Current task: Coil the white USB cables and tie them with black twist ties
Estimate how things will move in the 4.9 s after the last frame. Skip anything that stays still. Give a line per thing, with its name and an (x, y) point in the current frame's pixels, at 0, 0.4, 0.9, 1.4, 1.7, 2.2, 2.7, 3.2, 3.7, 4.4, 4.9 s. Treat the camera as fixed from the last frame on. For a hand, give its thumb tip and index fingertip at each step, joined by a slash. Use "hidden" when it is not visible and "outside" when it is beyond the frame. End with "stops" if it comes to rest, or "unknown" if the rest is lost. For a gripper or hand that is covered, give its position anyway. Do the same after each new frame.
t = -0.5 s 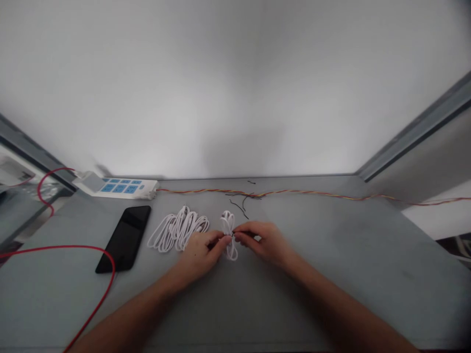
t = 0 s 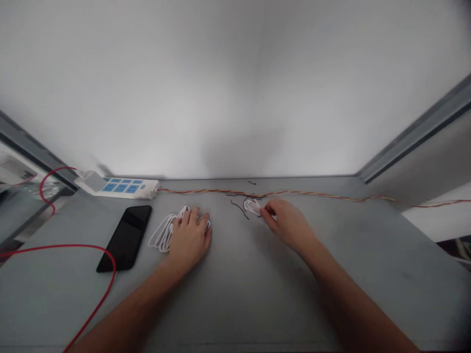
white USB cable: (258, 209) (290, 206) (302, 217) stops
white USB cable: (200, 226) (206, 224) (208, 227) (223, 236) (232, 238) (234, 234) (235, 231) (235, 228) (234, 228) (235, 232) (229, 230)
left hand: (209, 226)/(209, 214) (214, 230)/(216, 220) (219, 237)/(226, 230) (220, 234)/(226, 227) (225, 238)/(228, 231) (216, 233)/(221, 225) (216, 232)/(208, 225) (212, 229)/(212, 220) (212, 230)/(211, 226) (216, 221)/(218, 220) (194, 205)/(202, 208)
right hand: (264, 208)/(268, 217) (295, 205)/(299, 213) (262, 208)/(259, 201) (232, 243)/(224, 241) (244, 227)/(236, 227) (243, 234)/(238, 232) (254, 229)/(249, 223) (254, 223)/(251, 221) (248, 220)/(246, 212) (251, 228)/(250, 228) (256, 213)/(259, 218)

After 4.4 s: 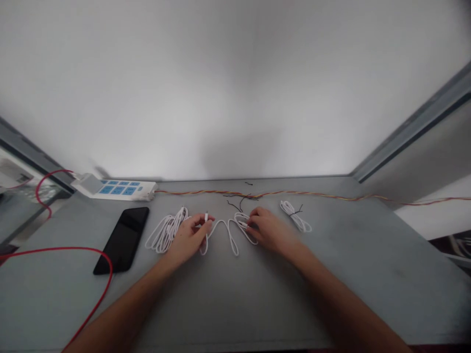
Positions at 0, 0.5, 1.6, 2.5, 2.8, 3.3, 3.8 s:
white USB cable: (230, 232) (225, 230) (227, 223) stops
left hand: (213, 222)/(215, 221) (190, 206)/(199, 210) (212, 226)/(216, 222) (214, 228)/(216, 224) stops
right hand: (248, 229)/(246, 228) (251, 213)/(255, 218) (248, 226)/(249, 222) (246, 230)/(247, 226) stops

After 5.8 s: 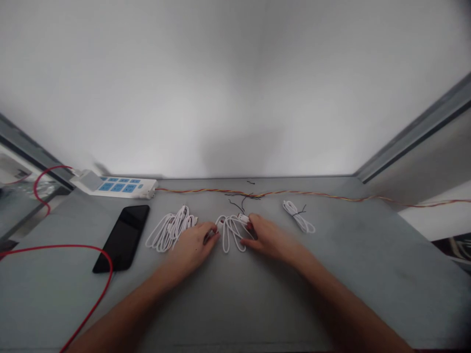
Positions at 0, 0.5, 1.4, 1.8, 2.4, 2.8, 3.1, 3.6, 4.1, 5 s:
white USB cable: (232, 231) (230, 224) (228, 226) (227, 225) (230, 220) (227, 213) stops
left hand: (218, 234)/(218, 233) (219, 226)/(213, 228) (224, 227)/(222, 228) (226, 227)/(221, 225) (220, 222)/(221, 227) (206, 211)/(205, 218) (204, 210)/(205, 215) (213, 216)/(203, 216) (207, 212)/(203, 215) (206, 212)/(204, 216)
right hand: (243, 242)/(250, 233) (238, 230)/(248, 225) (234, 233)/(247, 233) (234, 231)/(247, 230) (238, 223)/(253, 224) (237, 223)/(255, 219) (241, 216)/(260, 216) stops

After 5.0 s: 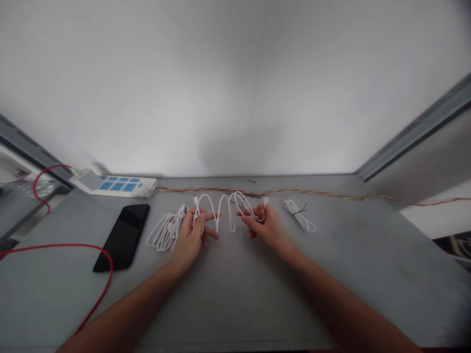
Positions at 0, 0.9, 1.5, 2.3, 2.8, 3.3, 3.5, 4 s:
white USB cable: (229, 210) (229, 210) (229, 210) (229, 211) (229, 214) (226, 226) (225, 225) (221, 225)
left hand: (206, 211)/(204, 215) (207, 212)/(205, 216) (207, 212)/(205, 216) (208, 212)/(205, 216) (210, 213)/(208, 209) (230, 231)/(232, 229) (236, 240)/(237, 232) (218, 219)/(227, 222)
right hand: (242, 215)/(260, 213) (242, 215)/(261, 214) (242, 215)/(260, 214) (241, 215)/(259, 215) (238, 218)/(257, 217) (231, 240)/(247, 231) (235, 238)/(245, 236) (238, 221)/(234, 227)

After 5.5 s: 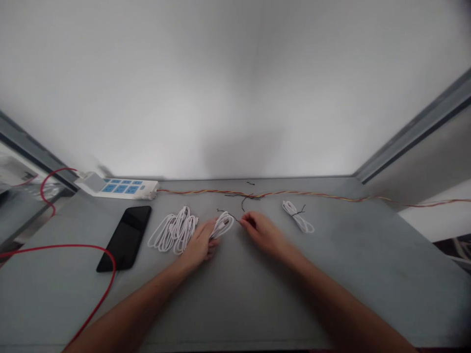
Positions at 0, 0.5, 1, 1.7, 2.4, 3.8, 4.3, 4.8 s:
white USB cable: (220, 227) (225, 228) (231, 227) (230, 225) (232, 227) (230, 238) (227, 233) hidden
white USB cable: (186, 234) (186, 234) (186, 234) (186, 234) (186, 234) (186, 234) (186, 234) (189, 221)
black twist tie: (231, 216) (219, 229) (226, 230) (226, 231) (228, 233) (230, 240) (230, 237) hidden
left hand: (217, 220)/(221, 230) (222, 224)/(222, 242) unknown
right hand: (240, 221)/(241, 225) (225, 238)/(224, 244) (231, 241)/(234, 252) (226, 234)/(229, 246) (227, 233)/(229, 246) (232, 242)/(236, 252) (233, 236)/(231, 245) unknown

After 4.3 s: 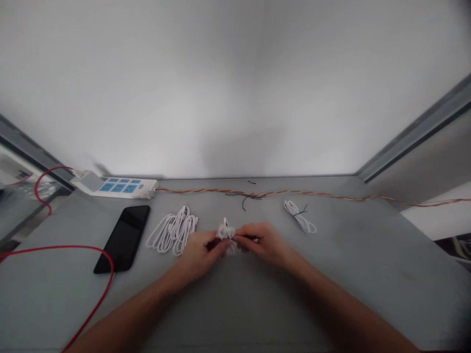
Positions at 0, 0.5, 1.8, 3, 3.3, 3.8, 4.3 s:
white USB cable: (228, 236) hidden (260, 212) stops
white USB cable: (185, 232) (188, 222) (222, 243) (234, 236) (233, 247) (226, 246) (222, 248)
black twist tie: (230, 238) hidden (260, 211) stops
left hand: (227, 240)/(228, 246) (201, 224)/(201, 213) (215, 243)/(219, 235) (221, 231)/(206, 225) (227, 232)/(210, 229) (232, 236)/(215, 233) (229, 235)/(216, 236)

